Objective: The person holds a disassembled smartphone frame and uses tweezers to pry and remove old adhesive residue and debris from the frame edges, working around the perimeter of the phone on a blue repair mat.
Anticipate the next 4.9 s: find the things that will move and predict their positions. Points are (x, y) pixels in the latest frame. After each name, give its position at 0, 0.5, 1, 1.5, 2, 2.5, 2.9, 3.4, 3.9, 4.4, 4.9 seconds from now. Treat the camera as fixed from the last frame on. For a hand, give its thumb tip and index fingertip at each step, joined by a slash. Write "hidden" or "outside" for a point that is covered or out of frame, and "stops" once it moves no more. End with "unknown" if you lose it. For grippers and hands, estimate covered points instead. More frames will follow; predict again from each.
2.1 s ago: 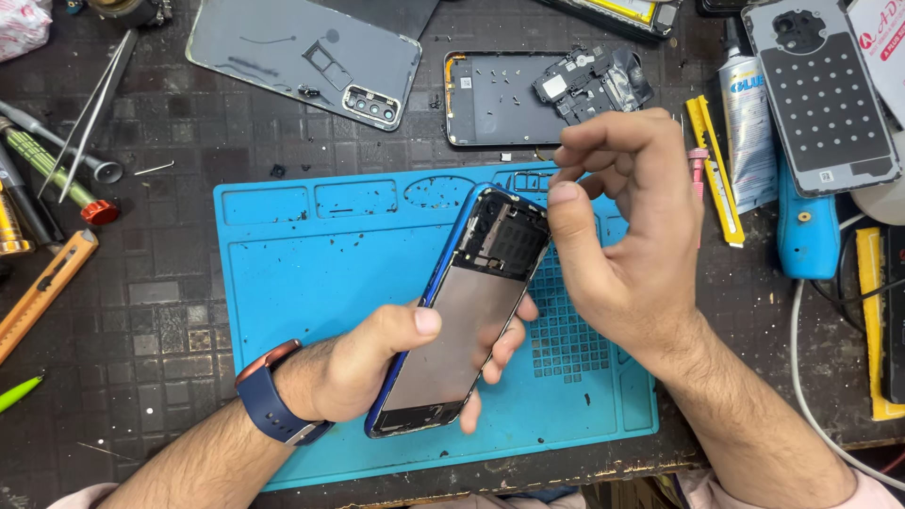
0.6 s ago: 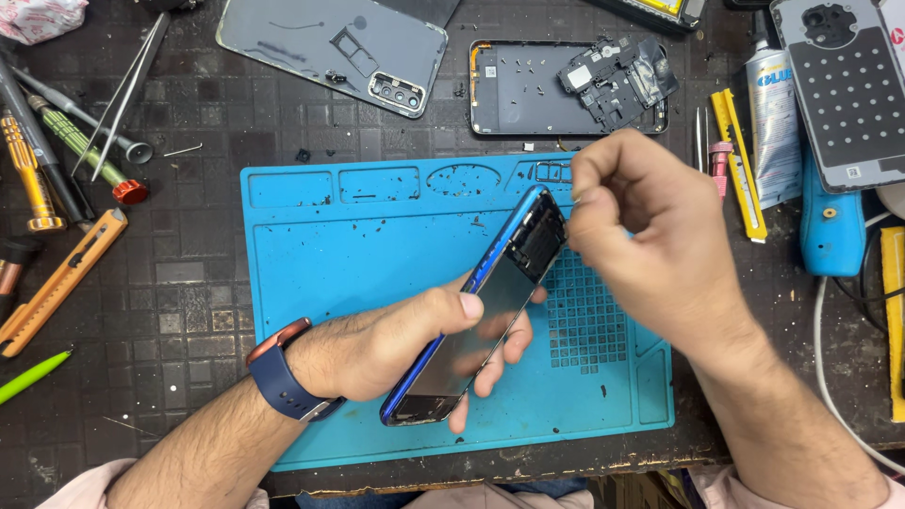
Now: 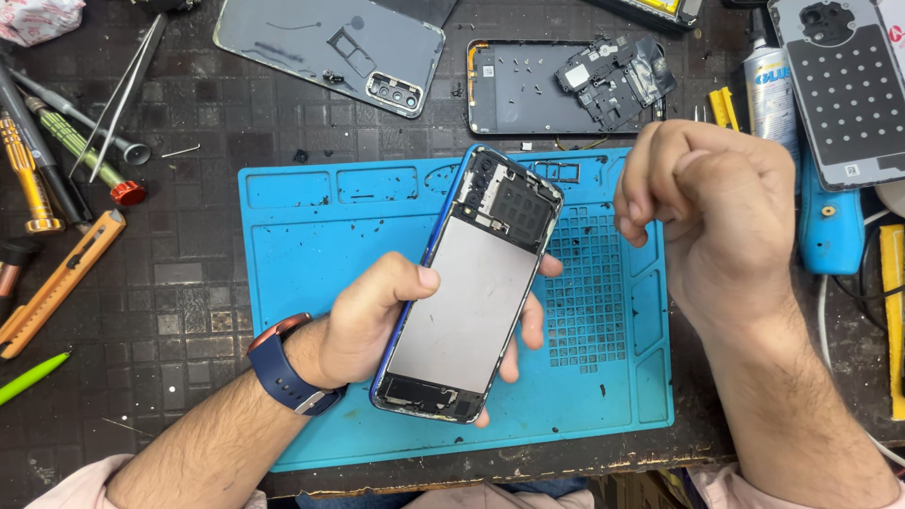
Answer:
blue smartphone with exposed battery: (468, 284) (467, 282) (469, 277) (403, 229) (419, 236) (466, 255) (476, 277) (477, 283) (474, 285) (476, 285) (491, 294)
left hand: (433, 274)/(549, 272) (427, 250)/(549, 267) (392, 215)/(549, 250) (320, 206)/(475, 160) (364, 244)/(495, 172) (396, 238)/(541, 211) (425, 271)/(542, 234) (422, 281)/(536, 239) (424, 300)/(542, 236) (410, 286)/(543, 237) (438, 252)/(526, 276)
right hand: (689, 159)/(683, 227) (667, 185)/(712, 232) (619, 199)/(670, 245) (476, 337)/(484, 313) (500, 334)/(501, 327) (584, 194)/(601, 172) (584, 181)/(586, 149) (564, 191)/(574, 174) (581, 237)/(581, 222) (597, 249)/(577, 236) (562, 200)/(559, 196)

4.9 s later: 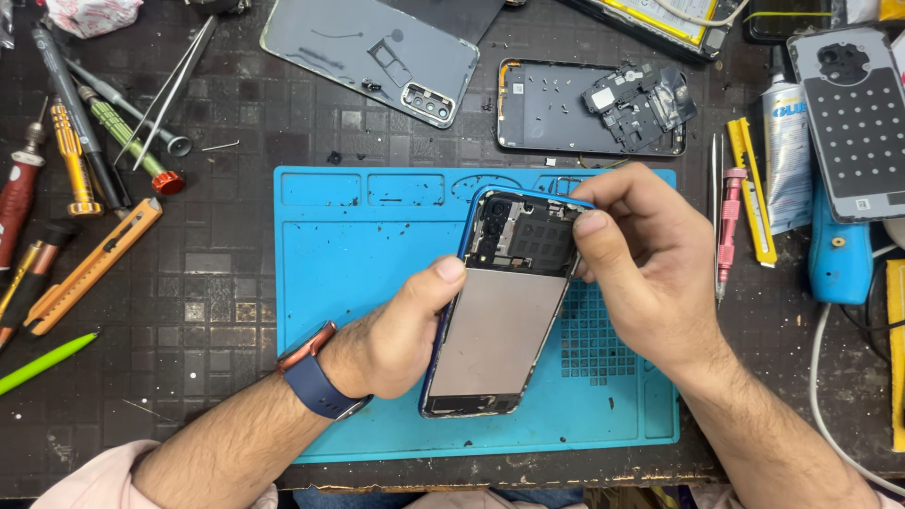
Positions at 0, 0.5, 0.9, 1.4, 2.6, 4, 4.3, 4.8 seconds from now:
blue smartphone with exposed battery: (503, 303) (520, 300) (518, 303) (519, 306) (503, 317) (522, 322) stops
left hand: (456, 258)/(538, 288) (479, 252)/(535, 257) (467, 267)/(526, 261) (461, 283)/(524, 268) (453, 283)/(505, 271) (462, 269)/(503, 283) (481, 259)/(487, 250) (480, 258)/(476, 255)
right hand: (579, 215)/(575, 212) (580, 223)/(582, 222) (571, 221)/(575, 223) (570, 229)/(583, 232) (551, 240)/(561, 242) (568, 240)/(585, 246) (580, 237)/(598, 251) (569, 236)/(582, 225)

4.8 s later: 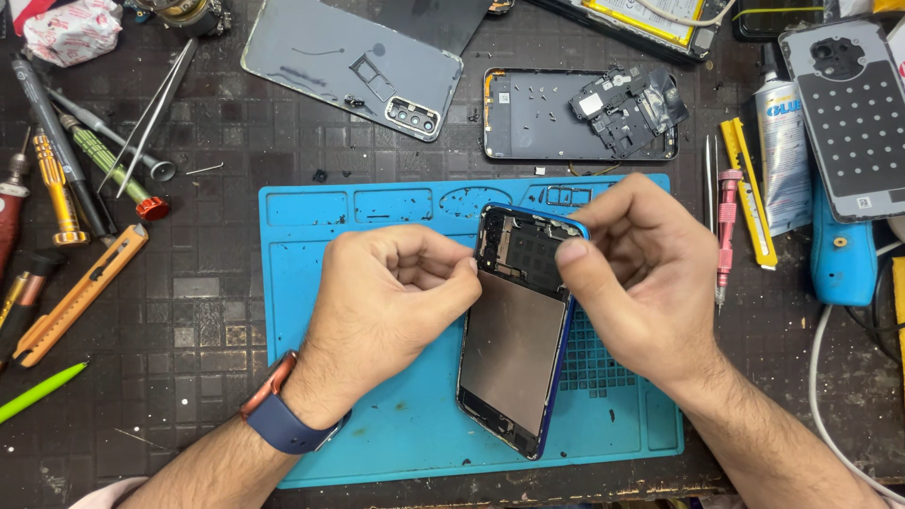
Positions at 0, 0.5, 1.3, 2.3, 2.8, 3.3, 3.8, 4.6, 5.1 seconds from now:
blue smartphone with exposed battery: (520, 329) (518, 344) (514, 345) (506, 353) (513, 348) (526, 337) (533, 335) (504, 313) (506, 320)
left hand: (475, 270)/(471, 266) (476, 289)/(469, 289) (468, 280)/(462, 283) (474, 294)/(453, 289) (463, 298)/(446, 291) (466, 357)/(451, 347) (407, 263)/(399, 274) (502, 309)/(530, 269) (431, 252)/(542, 269)
right hand: (563, 244)/(577, 232) (610, 279)/(549, 193) (623, 251)/(538, 189) (630, 264)/(519, 207) (605, 235)/(534, 209) (620, 201)/(551, 195) (633, 184)/(568, 191) (575, 250)/(609, 217) (492, 300)/(504, 291)

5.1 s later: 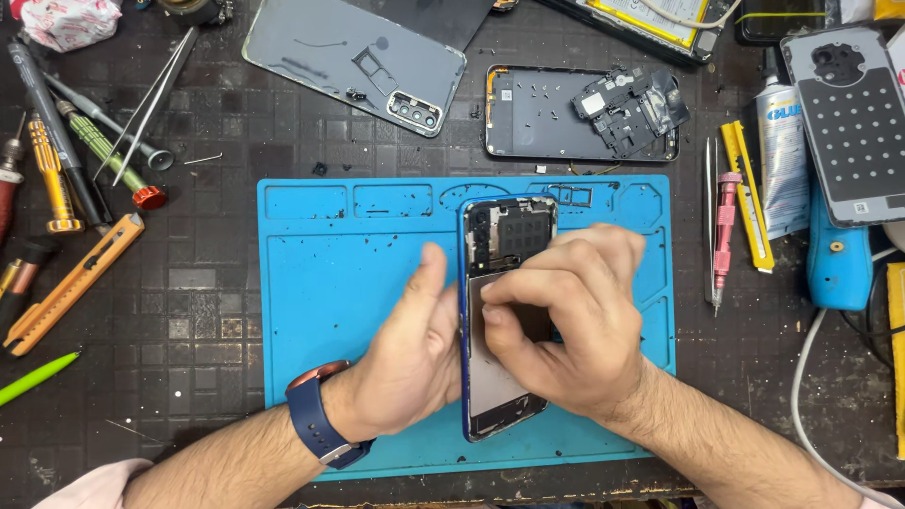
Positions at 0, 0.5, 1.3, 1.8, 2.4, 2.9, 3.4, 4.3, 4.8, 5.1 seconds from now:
blue smartphone with exposed battery: (503, 318) (524, 332) (516, 331) (519, 337) (505, 311) (506, 314) (515, 314) (512, 307) (516, 310) (514, 300)
long steel tweezers: (711, 221) (711, 221) (711, 221) (711, 221) (711, 221) (713, 224) (695, 160) (761, 254) (832, 112) (724, 104)
left hand: (431, 248)/(540, 268) (480, 258)/(467, 344) (483, 261)/(516, 325) (461, 279)/(534, 309) (482, 259)/(561, 275) (461, 255)/(563, 267) (474, 290)/(549, 243) (473, 272)/(549, 241) (483, 264)/(546, 244) (492, 264)/(547, 249)
right hand: (490, 297)/(503, 288) (511, 288)/(516, 281) (517, 283)/(521, 280) (503, 289)/(505, 290) (680, 181)/(679, 196) (704, 193)/(749, 168) (730, 181)/(753, 178) (853, 121)/(790, 149) (871, 104)/(836, 113) (746, 133)/(736, 139)

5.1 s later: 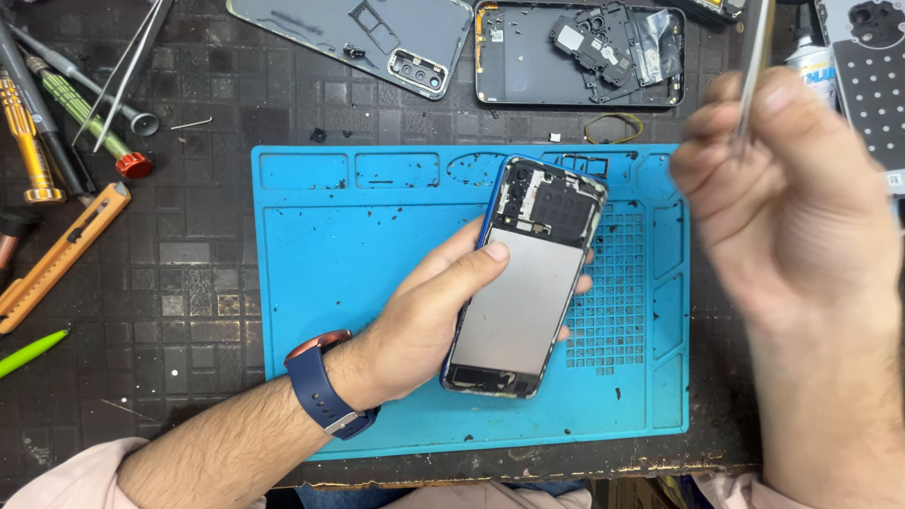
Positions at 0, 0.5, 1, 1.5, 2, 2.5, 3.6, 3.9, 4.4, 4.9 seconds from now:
blue smartphone with exposed battery: (523, 277) (515, 302) (518, 310) (522, 321) (521, 319) (513, 313) stops
long steel tweezers: (754, 68) (688, 286) (656, 255) (665, 230) (651, 224) (649, 250) (635, 256) (642, 250) (631, 291) (630, 309)
left hand: (502, 239)/(558, 224) (454, 220)/(559, 244) (472, 232)/(549, 239) (477, 244)/(548, 230) (468, 243)/(542, 244) (476, 235)/(554, 259) (472, 244)/(560, 291) (470, 245)/(538, 259) (468, 243)/(540, 260) (462, 241)/(531, 256)
right hand: (776, 99)/(764, 106) (550, 290)/(573, 261) (543, 254)/(562, 242) (548, 249)/(552, 247) (540, 257)/(542, 255) (538, 260)/(579, 245) (531, 262)/(563, 255) (538, 254)/(571, 251) (521, 272)/(570, 267) (519, 277)/(576, 283)

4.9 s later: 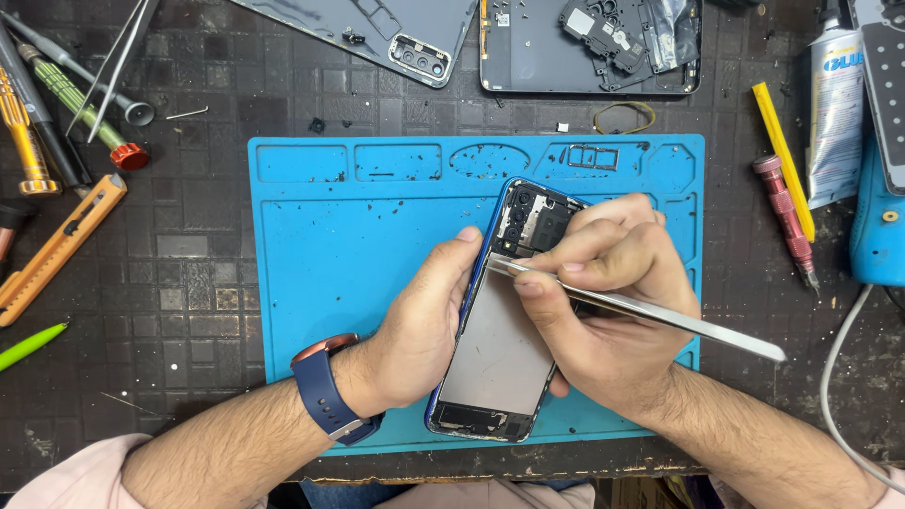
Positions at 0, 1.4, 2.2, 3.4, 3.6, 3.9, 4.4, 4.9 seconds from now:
long steel tweezers: (636, 307) (642, 302) (635, 290) (638, 276) (647, 266) (656, 221) (650, 209) (650, 205)
left hand: (464, 235)/(536, 249) (465, 240)/(539, 258) (466, 239)/(537, 256) (464, 227)/(556, 280) (469, 225)/(554, 275) (485, 221)/(569, 285) stops
right hand: (522, 272)/(581, 279) (530, 263)/(591, 266) (526, 268)/(586, 264) (514, 274)/(557, 262) (517, 268)/(556, 250) (537, 268)/(560, 232) (538, 260)/(547, 231) (540, 251)/(548, 232)

